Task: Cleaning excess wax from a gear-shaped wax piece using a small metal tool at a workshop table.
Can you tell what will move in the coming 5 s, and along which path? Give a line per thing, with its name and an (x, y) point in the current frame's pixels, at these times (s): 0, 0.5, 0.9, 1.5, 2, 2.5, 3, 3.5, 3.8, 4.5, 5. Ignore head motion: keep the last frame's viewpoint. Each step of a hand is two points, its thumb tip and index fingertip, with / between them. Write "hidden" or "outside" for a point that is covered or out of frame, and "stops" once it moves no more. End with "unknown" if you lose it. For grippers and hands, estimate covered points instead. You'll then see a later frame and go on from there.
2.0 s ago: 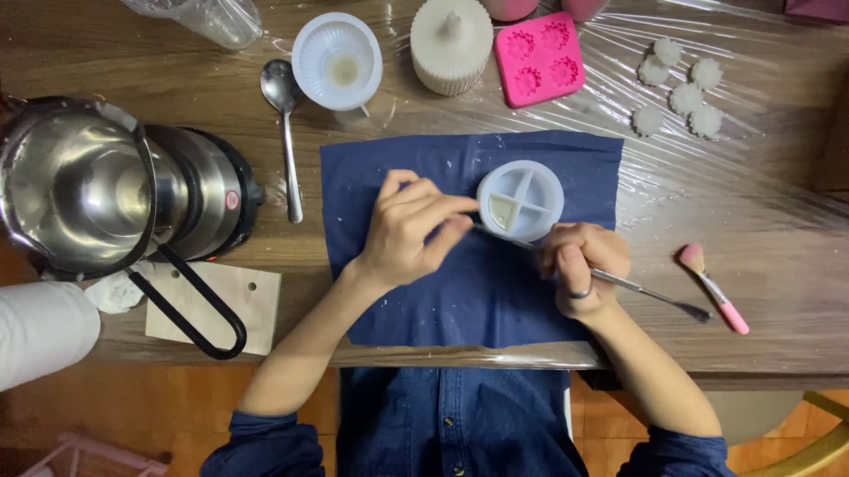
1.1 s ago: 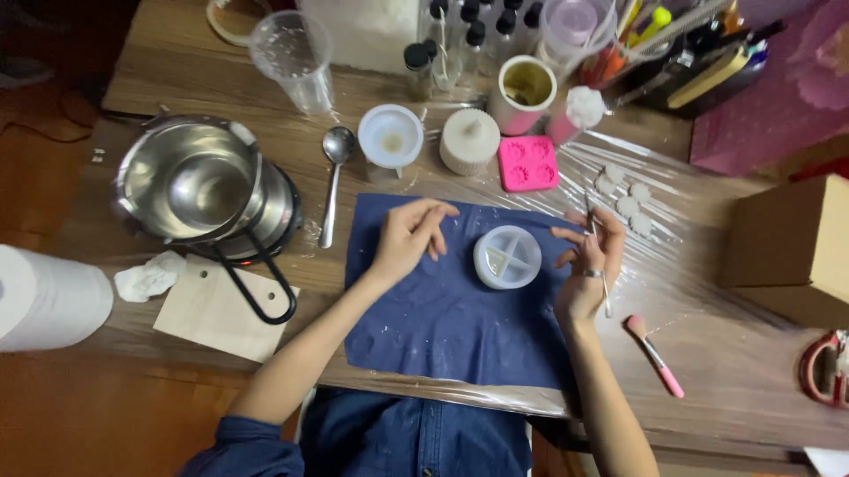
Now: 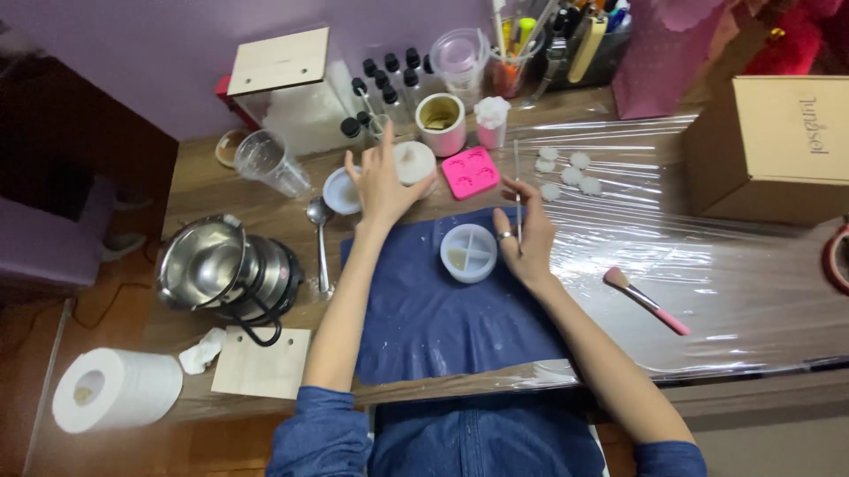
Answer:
white gear-shaped wax lid: (413, 162) (367, 136) (348, 152) (345, 175) (354, 187) (357, 189) (355, 194) (345, 197) (350, 199) (365, 197) (389, 199)
thin metal sculpting tool: (519, 205) (523, 125) (456, 194) (410, 215) (405, 218) (401, 216) (404, 219) (397, 235) (400, 236) (424, 205) (447, 190)
left hand: (437, 176)/(389, 124) (320, 155)/(377, 99) (280, 155)/(358, 110) (271, 159)/(345, 123) (306, 172)/(348, 132) (309, 175)/(351, 134) (308, 174)/(352, 134) (294, 174)/(346, 125) (301, 175)/(353, 135) (314, 175)/(372, 135) (339, 176)/(407, 135)
right hand: (497, 208)/(512, 184) (508, 130)/(519, 70) (453, 188)/(463, 183) (419, 227)/(408, 212) (416, 231)/(402, 213) (416, 225)/(398, 210) (414, 230)/(401, 215) (405, 245)/(391, 231) (409, 243)/(394, 234) (443, 205)/(424, 205) (480, 183)/(446, 189)

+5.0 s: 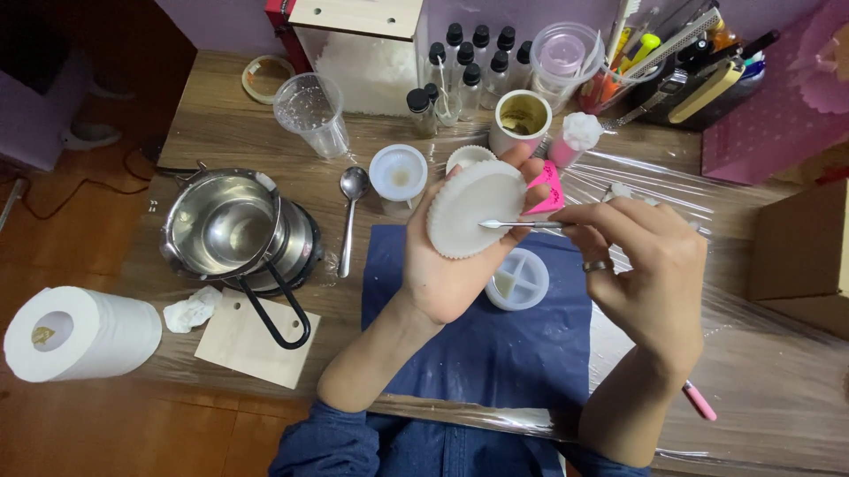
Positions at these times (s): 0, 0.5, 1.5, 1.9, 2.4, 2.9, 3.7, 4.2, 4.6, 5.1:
white gear-shaped wax lid: (476, 209) (498, 220) (472, 214) (484, 219) (439, 211) (444, 207) (424, 189) (435, 202) (461, 215) (483, 230)
thin metal sculpting tool: (554, 224) (581, 225) (551, 217) (557, 207) (513, 212) (514, 214) (511, 247) (497, 231) (534, 229) (565, 244)
left hand: (443, 178)/(527, 146) (483, 180)/(544, 160) (422, 164)/(516, 154) (460, 184)/(531, 155) (402, 180)/(474, 137) (408, 179)/(482, 138) (387, 162)/(450, 117) (397, 171)/(468, 128) (428, 182)/(508, 131) (454, 201)/(533, 160)
right hand: (596, 227)/(555, 224) (621, 228)/(583, 222) (560, 211)/(556, 213) (612, 194)/(557, 198) (528, 210)/(517, 210) (551, 207)/(519, 211) (516, 232)/(476, 221) (508, 227)/(498, 226) (484, 246)/(529, 213) (492, 238)/(523, 213)

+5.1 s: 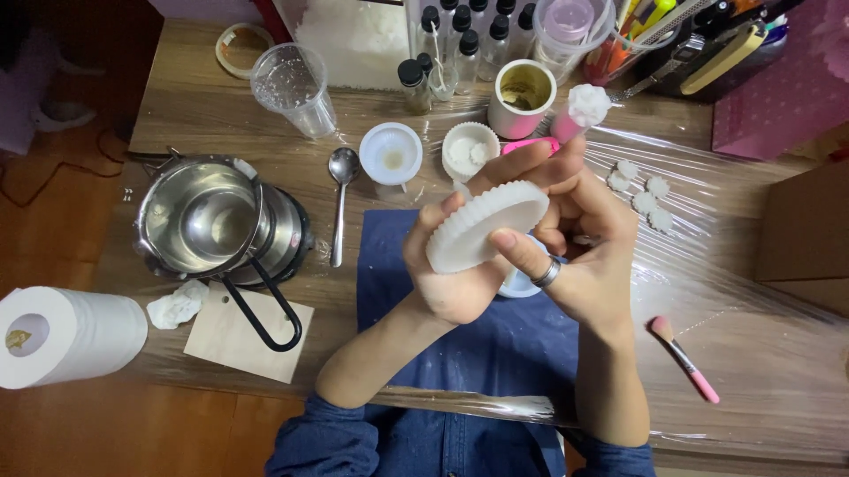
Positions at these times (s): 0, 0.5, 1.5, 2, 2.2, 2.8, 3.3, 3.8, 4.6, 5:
white gear-shaped wax lid: (487, 225) (483, 233) (427, 216) (434, 204) (436, 205) (441, 206) (505, 217) (396, 197) (400, 211) (411, 209)
thin metal sculpting tool: (578, 240) (561, 250) (496, 262) (508, 257) (507, 258) (507, 258) (532, 242) (488, 270) (481, 269) (485, 263)
left hand: (456, 195)/(543, 146) (449, 203)/(532, 170) (394, 181)/(455, 144) (401, 186)/(459, 127) (401, 186)/(462, 128) (406, 186)/(469, 132) (480, 191)/(550, 156) (350, 182)/(411, 117) (361, 194)/(420, 135) (373, 188)/(434, 132)
right hand: (497, 234)/(531, 205) (496, 238)/(519, 199) (500, 265)/(484, 254) (495, 248)/(485, 244) (494, 250)/(495, 253) (493, 246)/(503, 253) (532, 241)/(541, 247) (488, 272)/(492, 276) (484, 269)/(486, 276) (487, 266)/(487, 269)

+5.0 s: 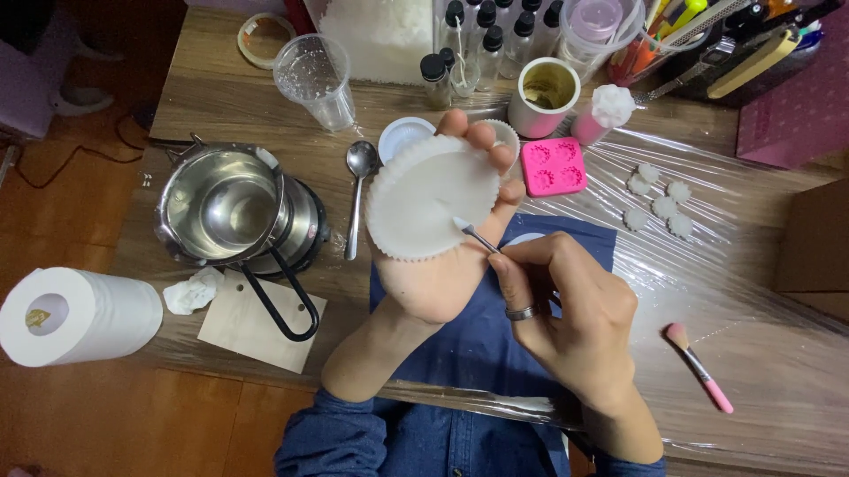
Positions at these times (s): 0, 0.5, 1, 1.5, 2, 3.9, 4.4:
white gear-shaped wax lid: (434, 199) (439, 200) (444, 203) (448, 202) (452, 206) (477, 125) (452, 119)
thin metal sculpting tool: (504, 257) (506, 256) (510, 257) (512, 257) (512, 255) hidden (501, 199)
left hand: (396, 177)/(460, 122) (401, 173)/(464, 125) (417, 172)/(470, 129) (418, 172)/(479, 130) (421, 185)/(482, 133) (432, 108)/(468, 64) (412, 103)/(485, 35)
right hand: (506, 260)/(506, 263) (506, 256)/(510, 261) (507, 256)/(511, 260) (507, 256)/(513, 258) (511, 253)/(515, 257) (285, 198)/(209, 167) (513, 218)/(496, 180)

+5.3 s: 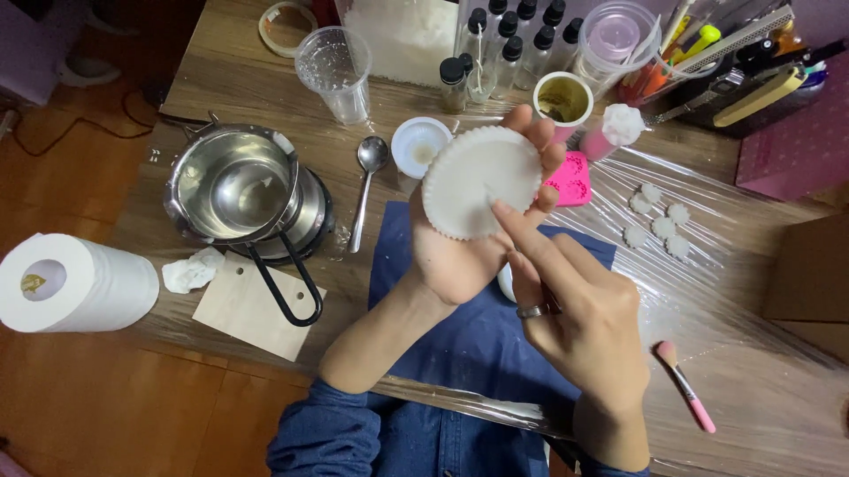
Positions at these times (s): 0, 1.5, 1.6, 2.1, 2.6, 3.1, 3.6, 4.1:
white gear-shaped wax lid: (482, 183) (457, 122) (451, 116) (440, 109) (434, 118) (449, 155) (452, 163) (470, 174)
thin metal sculpting tool: hidden hidden hidden hidden (484, 215) (501, 246) (493, 242) (500, 240)
left hand: (446, 161)/(526, 113) (422, 99)/(480, 54) (418, 100)/(475, 54) (406, 94)/(458, 36) (400, 82)/(449, 35) (429, 113)/(469, 71) (431, 135)/(472, 90) (451, 153)/(490, 106)
right hand: (524, 255)/(503, 213) (357, 240)/(259, 173) (318, 224)/(224, 175) (300, 183)/(243, 158) (483, 223)/(484, 212) (494, 248)/(488, 226) (498, 246)/(489, 230) (503, 248)/(503, 237)

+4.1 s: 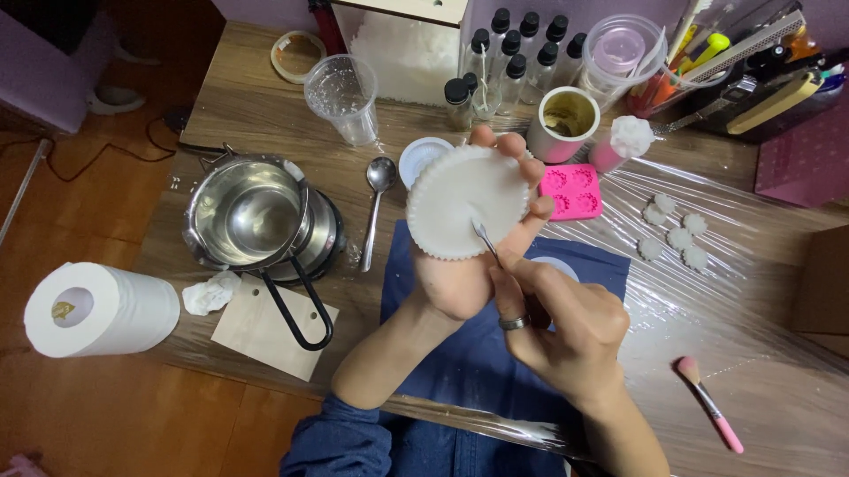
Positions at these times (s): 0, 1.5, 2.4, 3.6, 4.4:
white gear-shaped wax lid: (467, 203) (429, 197) (447, 206) (445, 207) (430, 213)
thin metal sculpting tool: (501, 265) (483, 271) (485, 272) hidden (477, 277)
left hand: (447, 184)/(484, 136) (408, 147)/(429, 117) (432, 177)/(445, 149) (428, 153)/(451, 123) (423, 163)/(424, 160)
right hand: (504, 273)/(504, 262) (493, 282)/(492, 275) (491, 280)/(491, 276) (527, 270)/(532, 269) (484, 288)/(485, 287)

